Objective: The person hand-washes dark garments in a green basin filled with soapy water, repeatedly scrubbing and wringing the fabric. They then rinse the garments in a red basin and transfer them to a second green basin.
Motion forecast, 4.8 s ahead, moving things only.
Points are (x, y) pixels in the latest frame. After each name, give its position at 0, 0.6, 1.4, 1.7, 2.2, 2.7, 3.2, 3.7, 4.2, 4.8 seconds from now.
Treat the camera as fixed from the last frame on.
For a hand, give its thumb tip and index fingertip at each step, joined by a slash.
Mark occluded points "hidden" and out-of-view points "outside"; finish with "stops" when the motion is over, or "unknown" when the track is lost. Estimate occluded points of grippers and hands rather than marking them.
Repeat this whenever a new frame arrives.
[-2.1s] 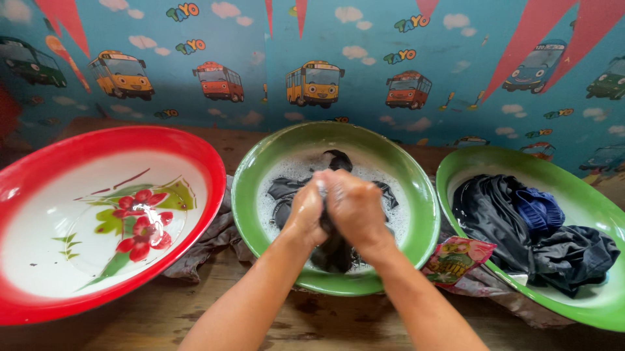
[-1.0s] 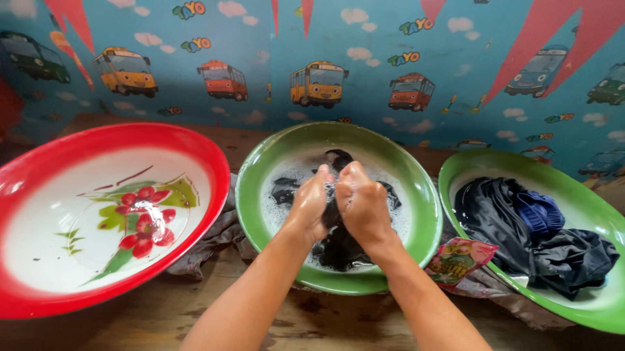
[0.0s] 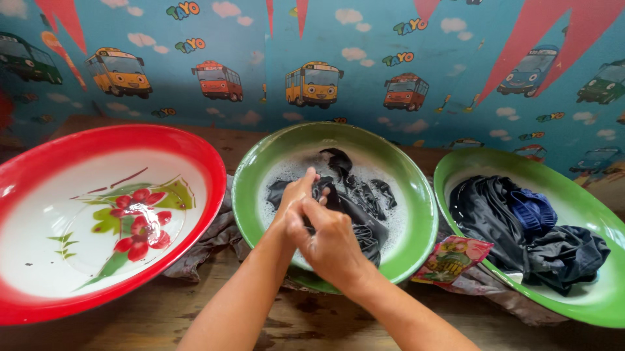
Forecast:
black garment: (344, 205) (334, 218) (330, 229) (328, 230) (340, 215) (333, 234) (344, 212) (350, 212) (329, 201) (318, 216)
left hand: (315, 162)/(322, 174) (334, 169)/(323, 182) (329, 176)/(338, 186) (334, 173)/(345, 176) (330, 218)/(328, 208) (350, 192)/(344, 192) (338, 239)/(336, 208) (352, 181)/(341, 171) (302, 147)/(304, 161) (304, 179)/(297, 158)
right hand: (296, 218)/(299, 215) (342, 200)/(345, 182) (325, 180)/(330, 188) (325, 183)/(331, 191) (365, 189)/(362, 184) (335, 175)/(344, 179) (368, 226)/(372, 212) (381, 154)/(378, 144) (383, 149)/(382, 152) (337, 231)/(336, 210)

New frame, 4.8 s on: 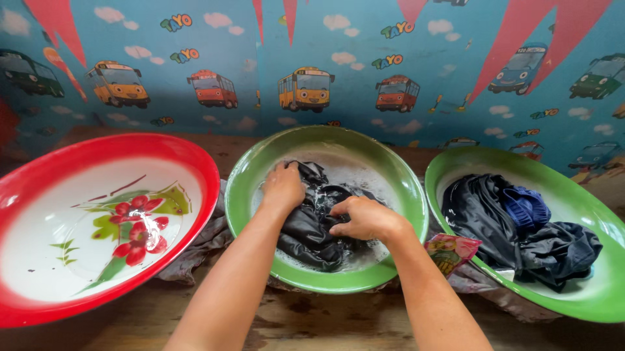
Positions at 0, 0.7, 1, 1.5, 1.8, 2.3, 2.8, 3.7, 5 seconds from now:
black garment: (316, 219) (330, 208) (330, 207) (324, 219) (329, 218) (333, 220) (334, 220) (332, 223) (336, 226)
left hand: (302, 184)/(294, 163) (345, 127)/(342, 134) (324, 179)/(310, 178) (304, 183)/(307, 163) (318, 196)/(312, 191) (349, 173)/(345, 165) (342, 174)/(337, 170) (339, 172)/(353, 181) (338, 177)/(347, 188)
right hand: (335, 233)/(333, 213) (360, 186)/(347, 168) (382, 162)/(376, 141) (354, 211)/(344, 195) (364, 199)/(350, 188) (360, 174)/(354, 146) (364, 168)/(360, 160) (338, 163)/(342, 172) (336, 166)/(343, 177)

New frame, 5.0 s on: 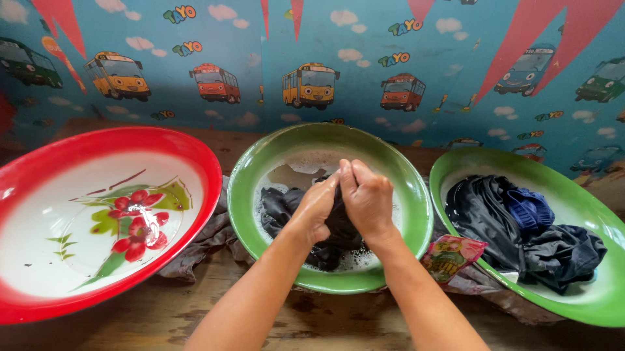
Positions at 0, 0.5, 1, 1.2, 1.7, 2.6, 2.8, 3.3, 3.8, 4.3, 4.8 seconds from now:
black garment: (334, 224) (321, 224) (321, 222) (322, 224) (326, 217) (303, 204) (303, 207) (304, 206) (304, 206) (324, 218) (326, 219)
pink detergent packet: (453, 257) (453, 257) (453, 257) (453, 257) (453, 257) (453, 257) (453, 257) (469, 254) (464, 262) (455, 258) (455, 258)
left hand: (337, 174)/(346, 186) (319, 203)/(310, 194) (312, 198)/(312, 196) (320, 195)/(314, 195) (320, 164)/(331, 175) (397, 197)/(391, 192) (473, 253)/(446, 243) (459, 231)/(449, 229) (444, 220)/(443, 205) (320, 203)/(316, 187) (313, 179)/(307, 181)
right hand: (335, 164)/(342, 176) (332, 196)/(341, 195) (336, 196)/(337, 199) (339, 192)/(338, 192) (321, 155)/(326, 166) (327, 190)/(330, 189) (323, 192)/(330, 191) (321, 196)/(328, 198) (329, 187)/(335, 186) (334, 189)/(341, 192) (347, 169)/(346, 171)

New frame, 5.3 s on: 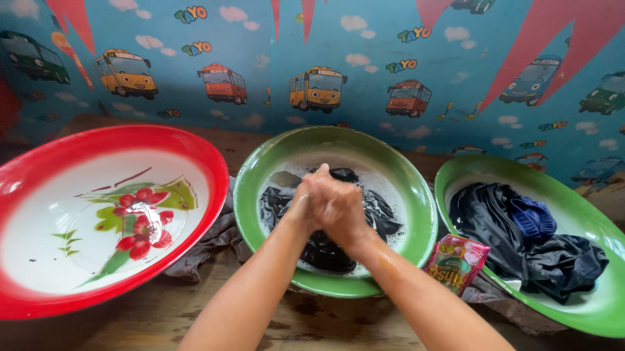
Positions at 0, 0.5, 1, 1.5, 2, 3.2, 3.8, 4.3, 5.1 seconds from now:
black garment: (330, 226) (330, 221) (326, 219) (328, 222) (329, 220) (328, 226) (338, 211) (329, 229) (326, 229)
left hand: (323, 163)/(340, 173) (329, 170)/(334, 177) (307, 203)/(308, 196) (328, 165)/(339, 180) (323, 164)/(330, 165) (317, 162)/(327, 173) (339, 171)/(334, 184) (320, 164)/(330, 177) (305, 154)/(324, 167)
right hand: (318, 178)/(317, 179) (342, 165)/(346, 177) (331, 200)/(336, 197) (326, 159)/(330, 170) (327, 171)/(334, 157) (320, 173)/(325, 183) (373, 148)/(368, 140) (316, 175)/(324, 182) (316, 176)/(324, 172)

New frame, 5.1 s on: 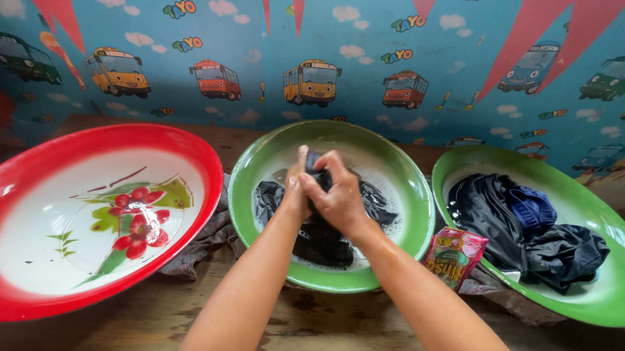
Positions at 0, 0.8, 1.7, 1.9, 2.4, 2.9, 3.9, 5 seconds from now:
black garment: (324, 222) (339, 198) (329, 212) (334, 203) (325, 225) (328, 213) (329, 223) (328, 213)
left hand: (302, 147)/(322, 160) (341, 172)/(337, 171) (323, 154)/(336, 163) (339, 167)/(337, 166) (313, 155)/(325, 167) (318, 149)/(330, 156) (317, 159)/(333, 170) (312, 151)/(316, 163)
right hand: (313, 169)/(320, 165) (364, 145)/(368, 123) (337, 159)/(329, 158) (357, 142)/(355, 143) (309, 169)/(317, 166) (329, 161)/(328, 156) (318, 153)/(325, 160) (329, 160)/(329, 154)

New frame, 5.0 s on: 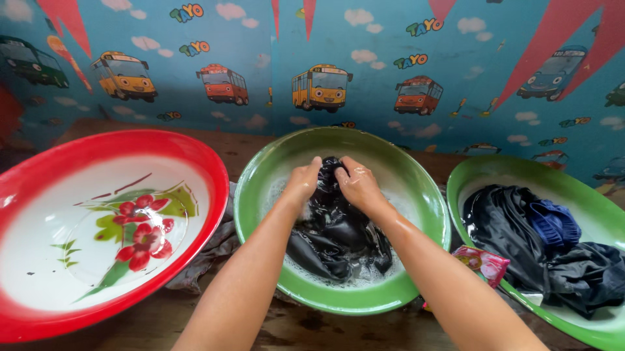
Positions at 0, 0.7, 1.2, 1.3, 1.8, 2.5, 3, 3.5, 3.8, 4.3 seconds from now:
black garment: (334, 224) (337, 225) (344, 214) (338, 218) (326, 226) (338, 222) (333, 224) (335, 229) (340, 221) (329, 227)
left hand: (318, 160)/(322, 171) (328, 168)/(338, 174) (335, 184)/(325, 178) (328, 192)/(321, 181) (317, 167)/(320, 177) (339, 176)/(336, 182) (323, 170)/(327, 179) (331, 176)/(343, 185) (327, 167)/(342, 173) (321, 168)/(330, 173)
right hand: (336, 170)/(336, 164) (340, 165)/(335, 169) (366, 154)/(364, 161) (348, 167)/(355, 164) (325, 173)/(328, 171) (341, 171)/(347, 168) (332, 175)/(333, 173) (328, 179)/(329, 177) (369, 156)/(370, 167) (335, 193)/(338, 195)

